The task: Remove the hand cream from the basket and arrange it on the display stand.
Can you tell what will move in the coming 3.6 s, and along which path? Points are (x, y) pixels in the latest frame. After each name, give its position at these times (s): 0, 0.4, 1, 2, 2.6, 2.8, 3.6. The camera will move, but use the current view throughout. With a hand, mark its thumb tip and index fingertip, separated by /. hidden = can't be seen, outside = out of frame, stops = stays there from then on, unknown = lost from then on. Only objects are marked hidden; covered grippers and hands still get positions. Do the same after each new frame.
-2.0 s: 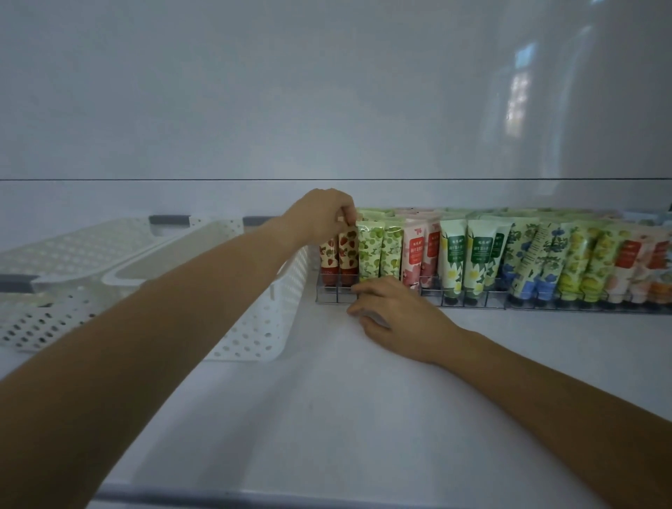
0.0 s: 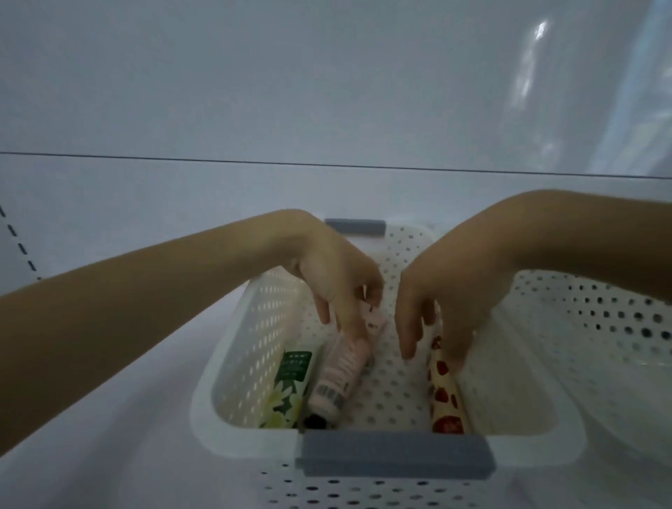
pink hand cream tube: (341, 369) (355, 242) (598, 126) (648, 215) outside outside outside
strawberry hand cream tube: hidden (400, 346) outside outside outside stops
left hand: (353, 330)/(366, 313) (371, 233)/(370, 198) (648, 103)/(642, 79) (671, 169)/outside outside outside outside

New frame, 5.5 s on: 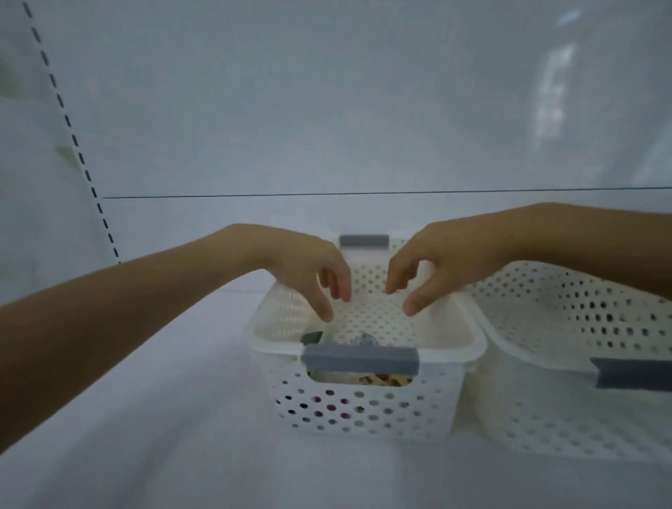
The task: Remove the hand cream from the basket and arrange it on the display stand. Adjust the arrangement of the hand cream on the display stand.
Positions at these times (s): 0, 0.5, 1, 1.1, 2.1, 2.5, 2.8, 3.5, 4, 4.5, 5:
strawberry hand cream tube: (384, 379) (364, 365) (346, 353) (348, 309) outside (671, 301) (668, 294) stops
white and dark green floral hand cream tube: (313, 338) (321, 346) (329, 354) (331, 308) outside (653, 254) (657, 247) outside outside outside outside

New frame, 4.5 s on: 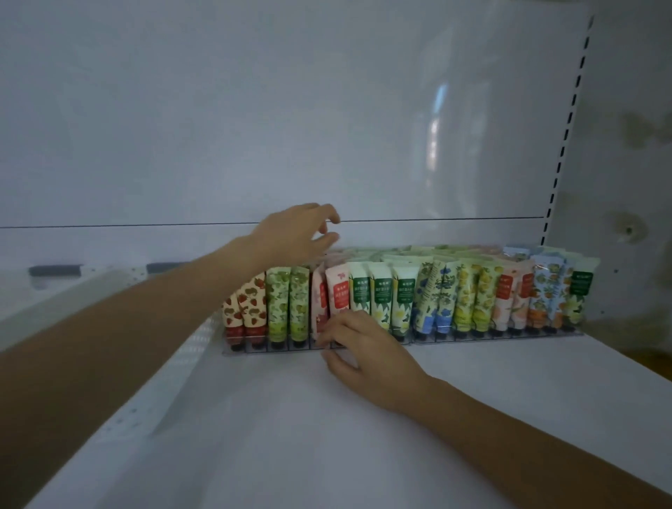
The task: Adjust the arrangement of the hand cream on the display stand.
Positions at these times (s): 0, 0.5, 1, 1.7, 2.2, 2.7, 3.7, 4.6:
left hand: (339, 231)/(339, 217) (225, 236)/(237, 236) (228, 236)/(243, 234) (235, 249)/(250, 247) (222, 234)/(238, 233) (233, 254)/(243, 250) (235, 244)/(243, 246) (238, 258)/(245, 262)
right hand: (324, 347)/(319, 342) (272, 205)/(272, 210) (261, 229)/(254, 231) (261, 250)/(257, 253) (259, 241)/(257, 243) (252, 259)/(248, 259) (247, 244)/(242, 243) (245, 261)/(253, 266)

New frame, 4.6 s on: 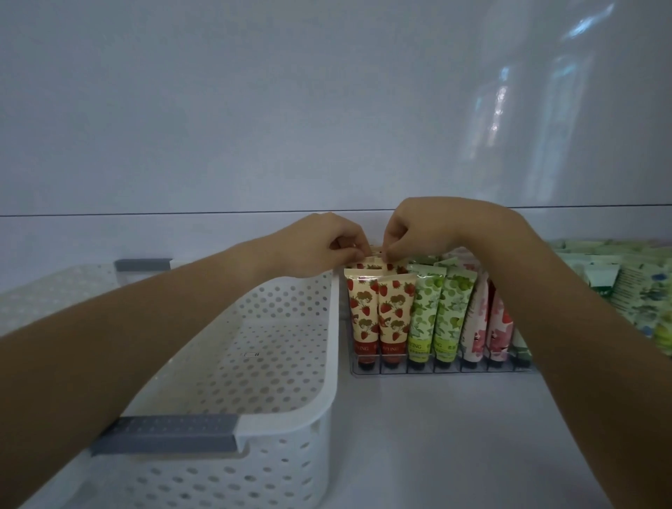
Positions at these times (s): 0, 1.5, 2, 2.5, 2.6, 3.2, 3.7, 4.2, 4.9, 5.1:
left hand: (364, 253)/(369, 258) (394, 272)/(403, 263) (394, 266)/(410, 262) (406, 271)/(425, 265) (406, 272)/(425, 265) (409, 246)/(409, 247) (393, 254)/(406, 251) (401, 258)/(419, 250) (388, 239)/(395, 238) (383, 246)/(398, 252)
right hand: (375, 258)/(382, 264) (416, 276)/(416, 266) (425, 264)/(420, 257) (452, 267)/(445, 259) (449, 270)/(442, 266) (436, 244)/(433, 243) (423, 253)/(422, 249) (432, 259)/(426, 254) (411, 239)/(412, 241) (411, 244)/(409, 248)

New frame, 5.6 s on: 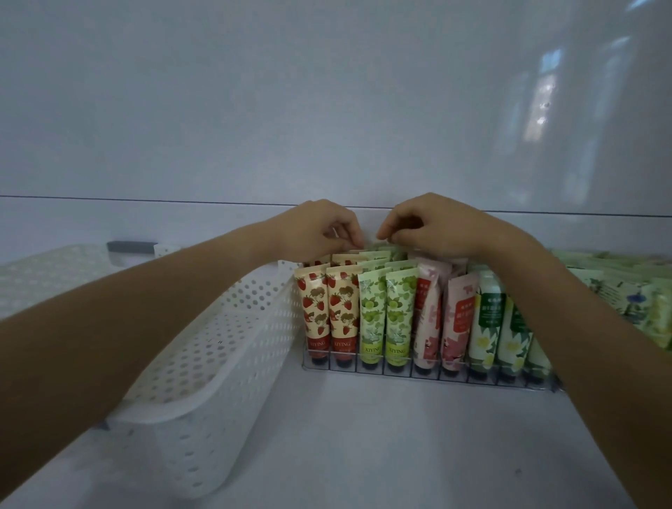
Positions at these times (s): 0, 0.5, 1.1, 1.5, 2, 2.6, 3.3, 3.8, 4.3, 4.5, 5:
left hand: (350, 245)/(363, 247) (357, 245)/(373, 251) (327, 257)/(332, 258) (326, 257)/(330, 259) (359, 254)/(359, 257) (349, 256)/(358, 261) (328, 269)/(326, 265) (343, 261)/(341, 263) (359, 267)/(340, 272) (358, 271)/(341, 274) (355, 232)/(350, 241)
right hand: (387, 237)/(375, 240) (385, 253)/(397, 257) (352, 250)/(338, 255) (352, 250)/(339, 260) (366, 242)/(362, 239) (352, 252)/(349, 257) (334, 265)/(345, 270) (360, 260)/(366, 259) (358, 271)/(386, 274) (358, 272)/(382, 275) (387, 221)/(387, 224)

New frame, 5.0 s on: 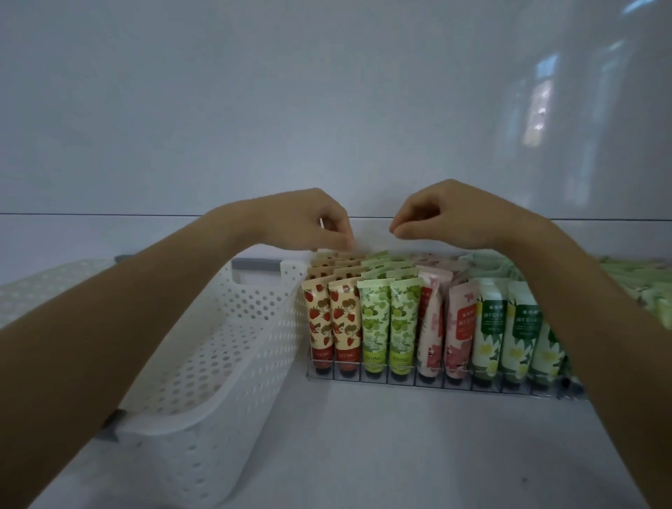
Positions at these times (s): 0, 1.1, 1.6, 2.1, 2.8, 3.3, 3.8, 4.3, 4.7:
left hand: (356, 242)/(351, 251) (358, 248)/(363, 248) (357, 246)/(363, 247) (352, 248)/(360, 248) (355, 247)/(364, 247) (353, 238)/(359, 240) (356, 257)/(360, 260) (366, 258)/(375, 258) (372, 238)/(382, 241)
right hand: (388, 230)/(387, 234) (368, 244)/(374, 245) (372, 234)/(373, 237) (387, 235)/(379, 237) (392, 238)/(382, 243) (368, 249)/(365, 250) (362, 257)/(361, 256) (391, 267)/(386, 268) (423, 251)/(414, 252)

